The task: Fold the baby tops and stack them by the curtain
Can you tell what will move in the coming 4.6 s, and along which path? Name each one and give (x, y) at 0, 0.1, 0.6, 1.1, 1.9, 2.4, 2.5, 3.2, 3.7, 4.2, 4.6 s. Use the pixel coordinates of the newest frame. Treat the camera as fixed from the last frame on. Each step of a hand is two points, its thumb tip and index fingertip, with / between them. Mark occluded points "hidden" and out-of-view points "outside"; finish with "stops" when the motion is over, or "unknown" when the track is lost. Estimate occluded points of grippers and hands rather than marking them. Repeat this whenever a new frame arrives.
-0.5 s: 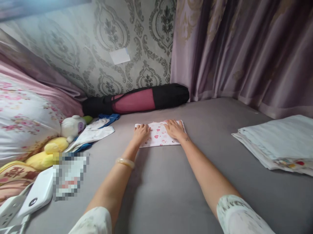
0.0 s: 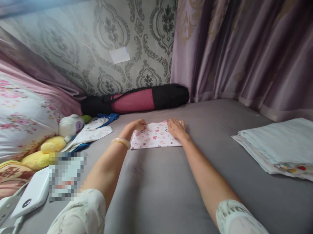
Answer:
pink patterned baby top: (157, 135) (157, 135) (159, 135) (159, 134) (158, 125) (162, 148) stops
left hand: (144, 128)/(146, 126) (144, 129)/(146, 126) (144, 129)/(147, 126) (143, 127)/(142, 126) (135, 118)/(137, 115) (134, 154)/(141, 153) (134, 157)/(141, 157) (159, 147)/(158, 138) (162, 145)/(161, 137) (160, 143)/(158, 136) (158, 142)/(155, 137)
right hand: (169, 123)/(169, 120) (175, 124)/(173, 121) (178, 124)/(176, 122) (178, 122)/(175, 120) (184, 115)/(182, 112) (192, 152)/(187, 152) (193, 156)/(187, 157) (166, 146)/(164, 136) (164, 146)/(162, 137) (166, 144)/(164, 135) (169, 143)/(169, 135)

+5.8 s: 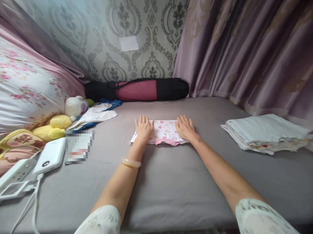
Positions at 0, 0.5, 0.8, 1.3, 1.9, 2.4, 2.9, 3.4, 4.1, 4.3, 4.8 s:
left hand: (153, 122)/(148, 119) (155, 125)/(151, 123) (154, 125)/(152, 123) (152, 126)/(152, 123) (146, 123)/(150, 117) (136, 120)/(139, 113) (134, 119)/(137, 112) (134, 119)/(136, 113) (143, 120)/(147, 115) (148, 122)/(151, 117) (158, 128)/(159, 124)
right hand: (176, 123)/(178, 119) (171, 125)/(173, 121) (167, 127)/(168, 122) unknown

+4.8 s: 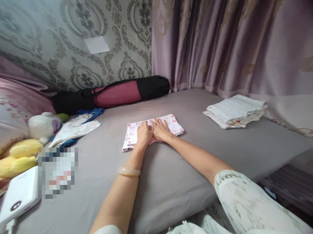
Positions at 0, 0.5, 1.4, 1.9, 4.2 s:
pink patterned baby top: (153, 131) (153, 131) (153, 131) (153, 131) (191, 108)
left hand: (148, 128)/(148, 123) (155, 129)/(150, 125) (144, 127)/(139, 126) (129, 129)/(125, 132) (172, 106)/(166, 107)
right hand: (151, 127)/(151, 121) (158, 124)/(159, 120) (164, 121)/(165, 117) (177, 117)/(179, 121) unknown

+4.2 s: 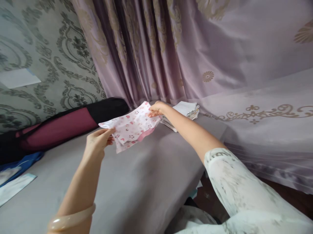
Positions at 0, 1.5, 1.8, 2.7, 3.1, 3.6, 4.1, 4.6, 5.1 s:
pink patterned baby top: (133, 126) (177, 110) stops
left hand: (117, 129)/(113, 130) (169, 118)/(161, 117) (173, 118)/(172, 117) (177, 119)/(172, 118) (176, 120)/(172, 119) (172, 120)/(168, 118) (164, 122)/(162, 121) stops

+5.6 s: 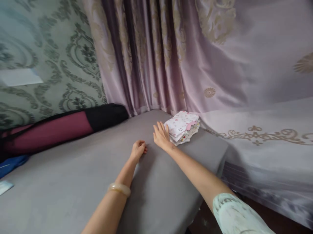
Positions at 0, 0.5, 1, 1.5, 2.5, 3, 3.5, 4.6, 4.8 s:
white baby top with blue trim: (4, 187) (4, 187) (4, 187) (4, 187) outside (28, 171) (78, 159) (131, 148) (130, 150)
left hand: (146, 143)/(146, 143) (109, 156)/(111, 154) (43, 178)/(48, 177) outside outside outside (44, 142)/(49, 144) (94, 143)/(97, 142) (102, 144)/(105, 143)
right hand: (155, 133)/(155, 126) (117, 152)/(116, 147) (91, 167)/(94, 162) (92, 167)/(95, 162) (91, 168)/(94, 162) (91, 168)/(94, 163) (69, 162)/(73, 155) (116, 141)/(121, 144) (112, 144)/(113, 146)

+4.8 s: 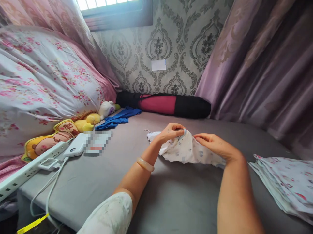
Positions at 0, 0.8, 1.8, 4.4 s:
white baby top with blue trim: (187, 148) (185, 144) (187, 139) (178, 123)
left hand: (186, 133)/(186, 133) (178, 127)/(177, 128) (167, 124)/(170, 123) (160, 97)/(157, 100)
right hand: (194, 139)/(192, 140) (193, 128)/(194, 131) (198, 125)/(199, 128) (203, 104)/(205, 106)

